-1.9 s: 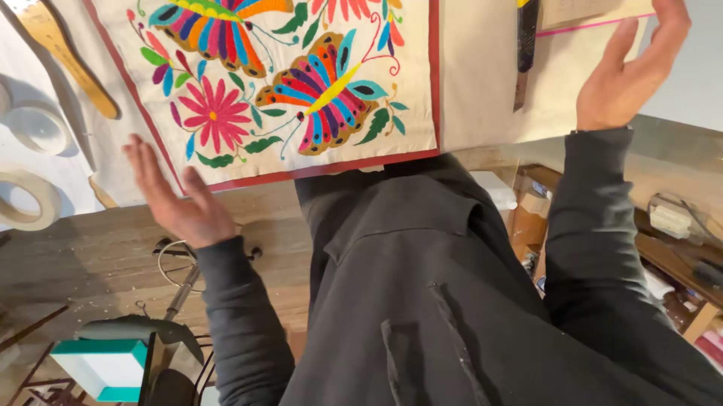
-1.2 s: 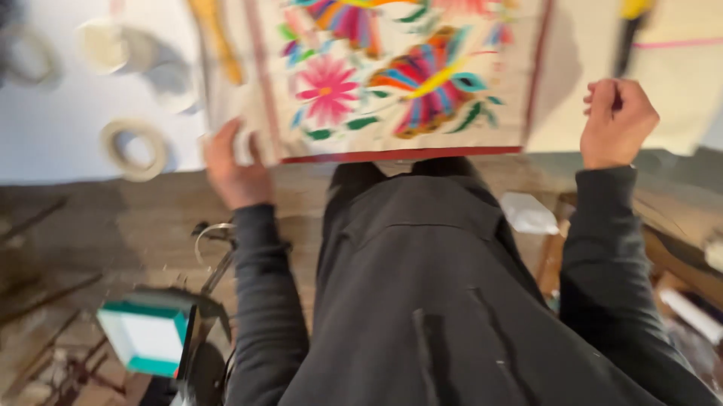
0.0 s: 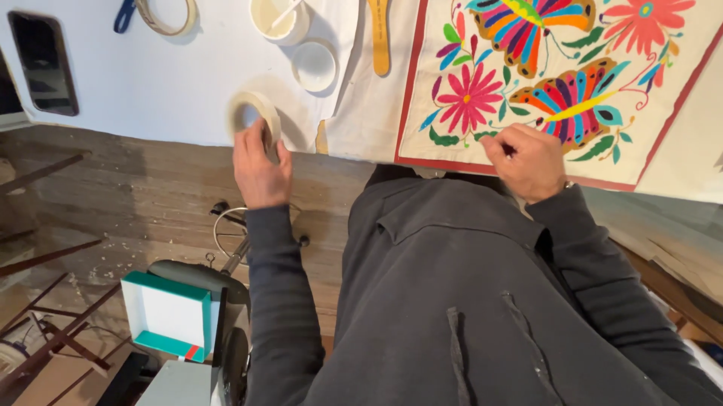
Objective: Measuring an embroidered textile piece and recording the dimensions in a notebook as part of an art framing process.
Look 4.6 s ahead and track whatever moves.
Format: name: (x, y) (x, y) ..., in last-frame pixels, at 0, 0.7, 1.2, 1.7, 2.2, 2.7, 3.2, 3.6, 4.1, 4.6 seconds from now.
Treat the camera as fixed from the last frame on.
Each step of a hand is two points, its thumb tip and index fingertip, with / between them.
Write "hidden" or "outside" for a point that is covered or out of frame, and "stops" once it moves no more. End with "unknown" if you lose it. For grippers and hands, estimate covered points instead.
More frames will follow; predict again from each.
wide roll of cream tape: (253, 120) (440, 158) (547, 160) (585, 184) (540, 193) (427, 202) (367, 199) (366, 196) (204, 117) (220, 116)
yellow and black utility knife: outside outside outside (706, 90) outside (547, 230) (464, 221) (448, 207) (694, 150) outside
small white strip of tape: hidden hidden hidden hidden hidden (445, 143) (385, 144) (383, 141) hidden hidden
left hand: (281, 141)/(263, 117) (430, 162)/(446, 135) (511, 167)/(522, 157) (544, 182)/(570, 149) (522, 179)/(544, 140) (434, 173)/(442, 138) (380, 172)/(383, 138) (375, 173)/(382, 140) (235, 107)/(241, 89) (369, 144)/(370, 117)
right hand: (484, 136)/(496, 152) (451, 152)/(456, 143) (610, 115)/(637, 102) (680, 110)/(708, 114) (660, 206)/(687, 186) (506, 215)/(511, 191) (443, 214)/(445, 192) (427, 198)/(429, 177) (689, 160)/(700, 151) (722, 159)/outside

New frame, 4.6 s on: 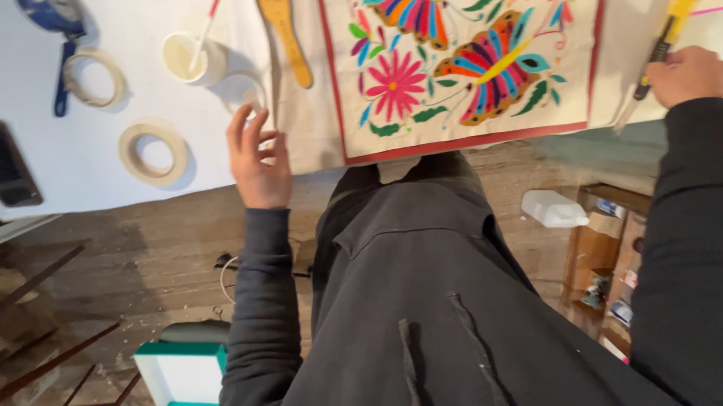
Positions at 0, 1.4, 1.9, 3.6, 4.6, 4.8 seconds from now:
embroidered butterfly textile on red board: (458, 45) (458, 45) (458, 45) (447, 75) (440, 103) (439, 103)
small white strip of tape: hidden (342, 68) (322, 82) (315, 95) stops
left hand: (280, 140)/(266, 112) (337, 100)/(306, 65) (316, 115)/(290, 77) (314, 118)/(291, 84) stops
right hand: (659, 69)/(667, 74) (520, 47)/(517, 41) (382, 67)/(378, 62) (367, 41)/(368, 39) (379, 70)/(366, 68) (372, 69)/(364, 70)

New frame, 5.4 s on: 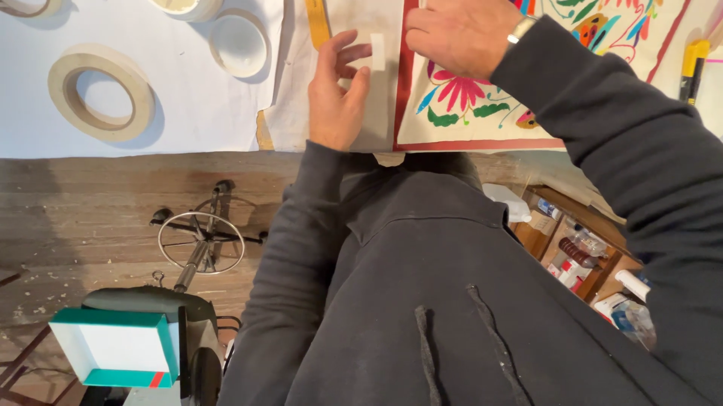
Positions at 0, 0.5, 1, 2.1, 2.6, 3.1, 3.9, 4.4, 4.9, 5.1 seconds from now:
embroidered butterfly textile on red board: (480, 96) (561, 43) (580, 43) (497, 89) (494, 89) (497, 89) (552, 36) (553, 41) (552, 43) (539, 42)
small white strip of tape: (377, 52) (424, 20) (421, 20) hidden hidden hidden hidden hidden hidden hidden
left hand: (364, 76)/(354, 36) (405, 32)/(406, 1) (405, 26)/(403, 8) (412, 31)/(418, 10) (416, 34)/(420, 9) (384, 20)/outside outside/(417, 1) (420, 32)/outside unknown
right hand: (425, 39)/(427, 39) (452, 39)/(451, 39) (460, 17)/(465, 28) (445, 25)/(459, 30) (443, 53)/(449, 39) (447, 41)/(445, 41) (452, 31)/(454, 37) (454, 25)/(452, 28) (466, 29)/(457, 29) (586, 52)/(591, 31)

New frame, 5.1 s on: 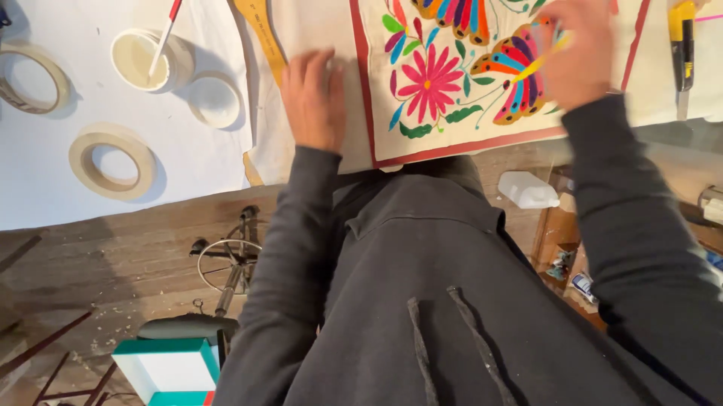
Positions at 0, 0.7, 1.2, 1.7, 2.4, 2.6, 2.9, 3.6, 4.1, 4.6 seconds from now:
embroidered butterfly textile on red board: (491, 39) (491, 39) (491, 39) (474, 39) (452, 38) (451, 38) (455, 37) (529, 21) (479, 4) (468, 48)
yellow and black utility knife: (682, 51) (659, 33) outside (675, 171) (663, 194) (659, 191) (604, 174) (628, 147) (721, 98) outside
left hand: (342, 68)/(333, 48) (343, 112)/(327, 89) (356, 30)/outside unknown
right hand: (546, 37)/(544, 17) (646, 56)/(667, 51) (708, 110)/(707, 109) (630, 162)/(642, 156) (618, 182)/(622, 179) (613, 180)/(618, 178) (562, 168)/(561, 159) (561, 150)/(585, 121) (632, 121)/(628, 113) (655, 76)/(682, 53)

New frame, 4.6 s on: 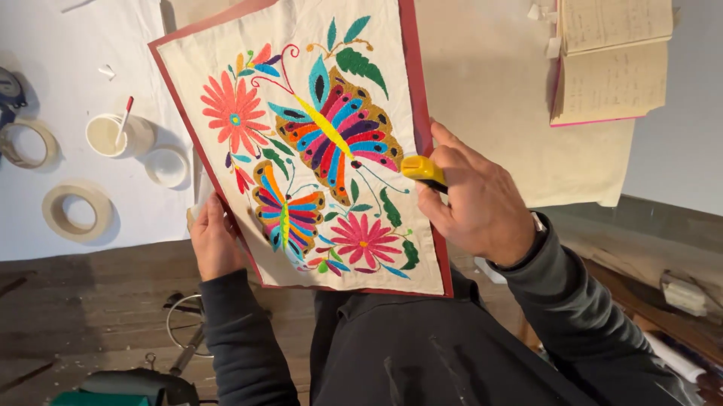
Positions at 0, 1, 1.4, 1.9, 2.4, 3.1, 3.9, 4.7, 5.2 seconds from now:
embroidered butterfly textile on red board: (311, 158) (333, 157) (333, 149) (354, 158) (336, 160) (322, 157) (317, 150) (334, 140) (334, 142)
yellow and black utility knife: (424, 173) (453, 150) (450, 122) (500, 251) (441, 284) (479, 233) (465, 237) (462, 230) (461, 230)
left hand: (212, 201)/(224, 189) (229, 190)/(239, 190) (232, 168)/(232, 175) (293, 225)/(295, 213) (396, 205)/(403, 188) (392, 192)/(392, 192) (395, 182)/(385, 179) (393, 181)/(392, 179) (393, 182)/(392, 180)
right hand: (423, 191)/(440, 174) (435, 172)/(447, 165) (446, 133)/(454, 134) (514, 235)/(499, 242) (412, 306)/(410, 289) (435, 220)/(450, 216) (427, 207)/(439, 215) (425, 204)/(437, 209) (424, 203)/(438, 209)

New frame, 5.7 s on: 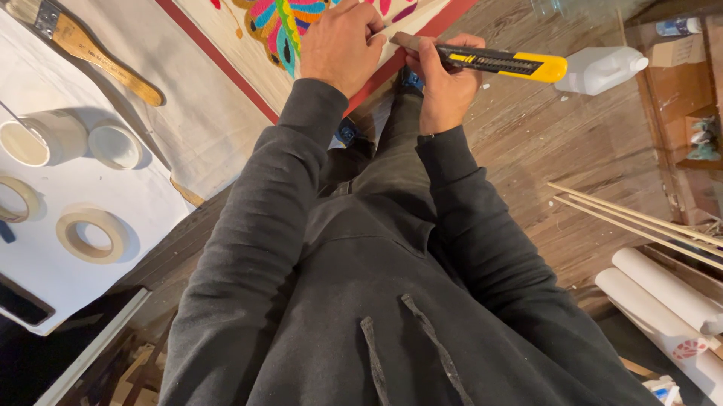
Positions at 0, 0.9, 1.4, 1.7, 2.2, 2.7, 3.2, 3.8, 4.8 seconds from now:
embroidered butterfly textile on red board: (288, 28) (289, 33) (288, 35) (291, 36) (290, 38) (290, 39) (299, 39) (344, 19) (344, 19)
yellow and black utility knife: (493, 61) (492, 60) (492, 61) (494, 62) (493, 62) (493, 61) (498, 60) (495, 79) hidden
left hand: (375, 36)/(372, 36) (375, 38)/(371, 36) (381, 37)/(373, 38) (380, 38)/(374, 38) (379, 39)/(374, 37) (378, 48)/(375, 41) (381, 47)/(377, 40) (382, 83)/(384, 71) (226, 199)/(220, 195)
right hand: (426, 47)/(449, 47) (425, 48)/(448, 47) (425, 47)/(449, 47) (427, 46)/(450, 48) (426, 49)/(449, 48) (423, 49)/(446, 49) (425, 54)/(448, 50) (425, 87)/(448, 77) unknown

